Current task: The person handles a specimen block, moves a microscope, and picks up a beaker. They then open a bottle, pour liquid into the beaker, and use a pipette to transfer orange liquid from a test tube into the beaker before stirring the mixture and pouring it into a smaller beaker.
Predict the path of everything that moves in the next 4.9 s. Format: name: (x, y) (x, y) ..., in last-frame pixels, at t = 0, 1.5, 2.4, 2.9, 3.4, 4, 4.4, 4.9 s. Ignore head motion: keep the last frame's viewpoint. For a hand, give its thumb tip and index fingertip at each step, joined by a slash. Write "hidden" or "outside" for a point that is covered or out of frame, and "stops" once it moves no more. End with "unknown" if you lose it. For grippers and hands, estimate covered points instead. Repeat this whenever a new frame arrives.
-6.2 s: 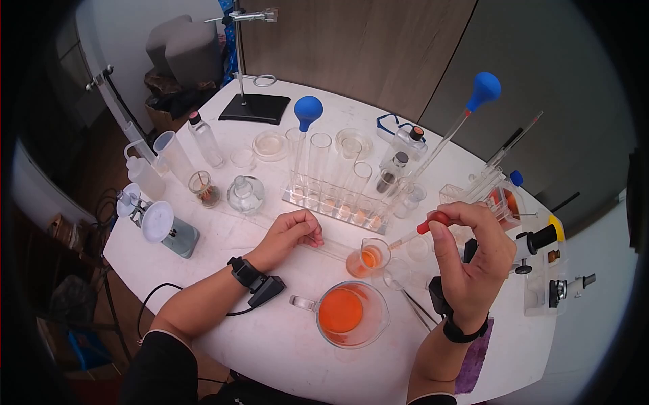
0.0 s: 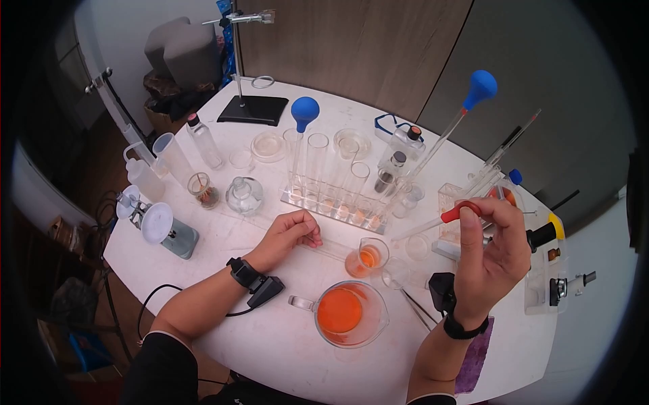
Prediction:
glass dropper with red bulb: (436, 222) (517, 235) (565, 237) (569, 238) (564, 216) (563, 212) (570, 236) (474, 255)
right hand: (464, 210)/(473, 204) (567, 245)/(568, 207) (594, 282)/(597, 245) (597, 285)/(603, 248) (589, 271)/(595, 235) (592, 276)/(595, 231) (594, 287)/(602, 248) (501, 254)/(497, 237)

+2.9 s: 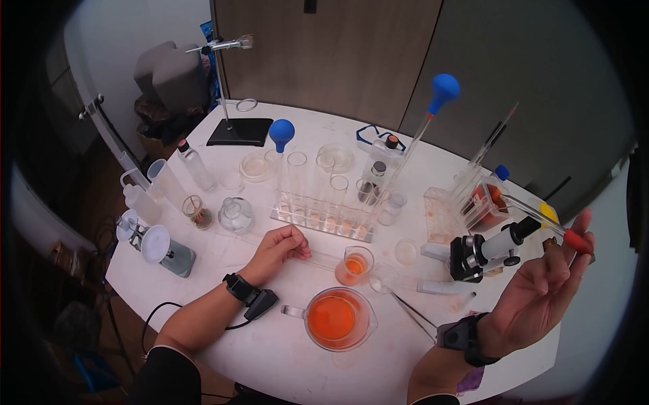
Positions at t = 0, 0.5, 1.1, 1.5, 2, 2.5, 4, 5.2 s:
glass dropper with red bulb: (550, 224) (540, 203) (539, 199) (547, 221) (451, 250) (406, 269) (391, 266) (388, 259)
right hand: (587, 267)/(589, 228) (574, 253)/(578, 216) (580, 258)/(577, 212) (582, 269)/(586, 228) (478, 248)/(473, 232) (418, 264)/(415, 254) (393, 275)/(400, 259) (379, 281)/(403, 240)

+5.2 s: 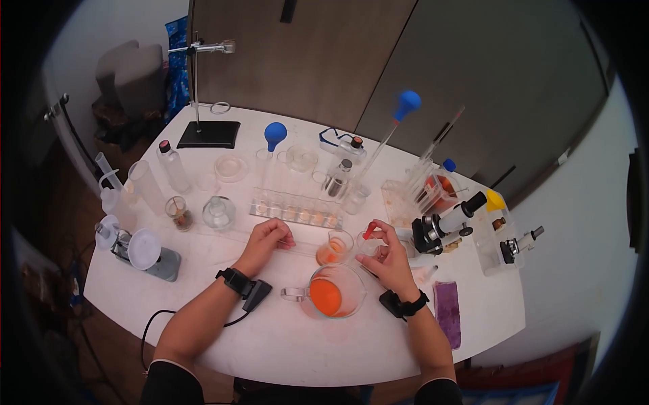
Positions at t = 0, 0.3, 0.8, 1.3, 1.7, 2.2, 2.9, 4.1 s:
glass dropper with red bulb: (364, 239) (386, 208) (390, 196) (383, 196) stops
small glass beaker: (336, 248) (336, 248) (336, 248) (336, 248) (336, 248) (336, 248) (346, 247) (493, 224)
left hand: (285, 229)/(288, 234) (285, 228)/(288, 235) (285, 227)/(288, 235) (284, 227)/(288, 235) (284, 227)/(288, 235) (284, 227)/(288, 234) (284, 228)/(286, 235) (275, 220)/(278, 227)
right hand: (360, 257)/(375, 222) (375, 222)/(395, 197) (377, 202)/(399, 186) (370, 205)/(393, 188) (371, 226)/(397, 202) (340, 264)/(350, 228) (345, 254)/(352, 233) (531, 217)/(499, 196)

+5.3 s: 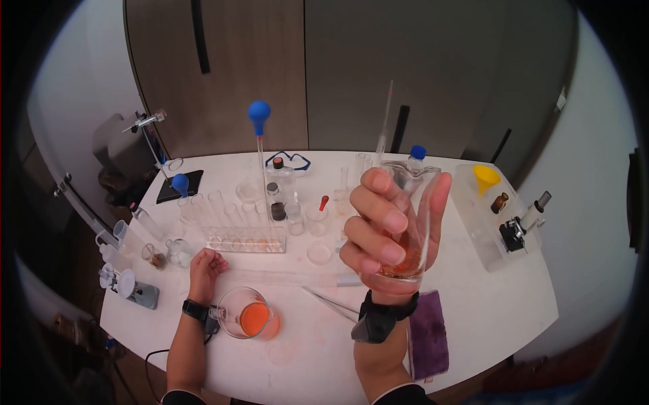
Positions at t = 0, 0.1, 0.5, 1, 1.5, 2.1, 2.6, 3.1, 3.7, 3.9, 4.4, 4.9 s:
small glass beaker: (401, 223) (398, 224) (396, 222) (384, 234) (364, 236) (312, 236) (272, 256) (289, 284) (279, 295) (277, 294) (268, 297) (262, 296)
right hand: (443, 177)/(387, 181) (441, 174)/(384, 175) (443, 173)/(382, 171) (456, 214)/(356, 193) (371, 268)/(346, 199) (270, 264)/(278, 235) (253, 282)/(250, 261) (274, 302)/(271, 286) (268, 307)/(266, 292) (268, 306)/(265, 290) (261, 308)/(251, 290) (257, 297)/(242, 286)

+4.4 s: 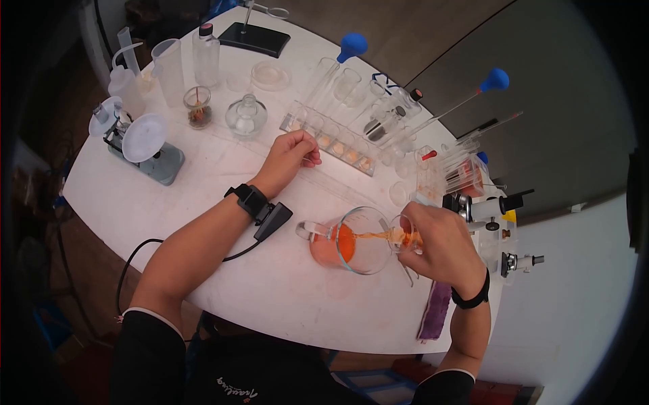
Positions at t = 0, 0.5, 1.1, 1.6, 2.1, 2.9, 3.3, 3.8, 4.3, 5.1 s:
small glass beaker: (408, 235) (400, 232) (392, 231) (399, 233) (408, 231) (428, 220) (407, 224) (392, 228) (391, 231) (394, 234)
right hand: (410, 248)/(415, 227) (410, 235)/(406, 219) (404, 223)/(398, 213) (411, 224)/(407, 213) (411, 235)/(413, 214) (436, 211)/(443, 199) (399, 231)/(407, 212) (384, 237)/(393, 216) (382, 242)/(389, 218) (419, 269)/(421, 240)

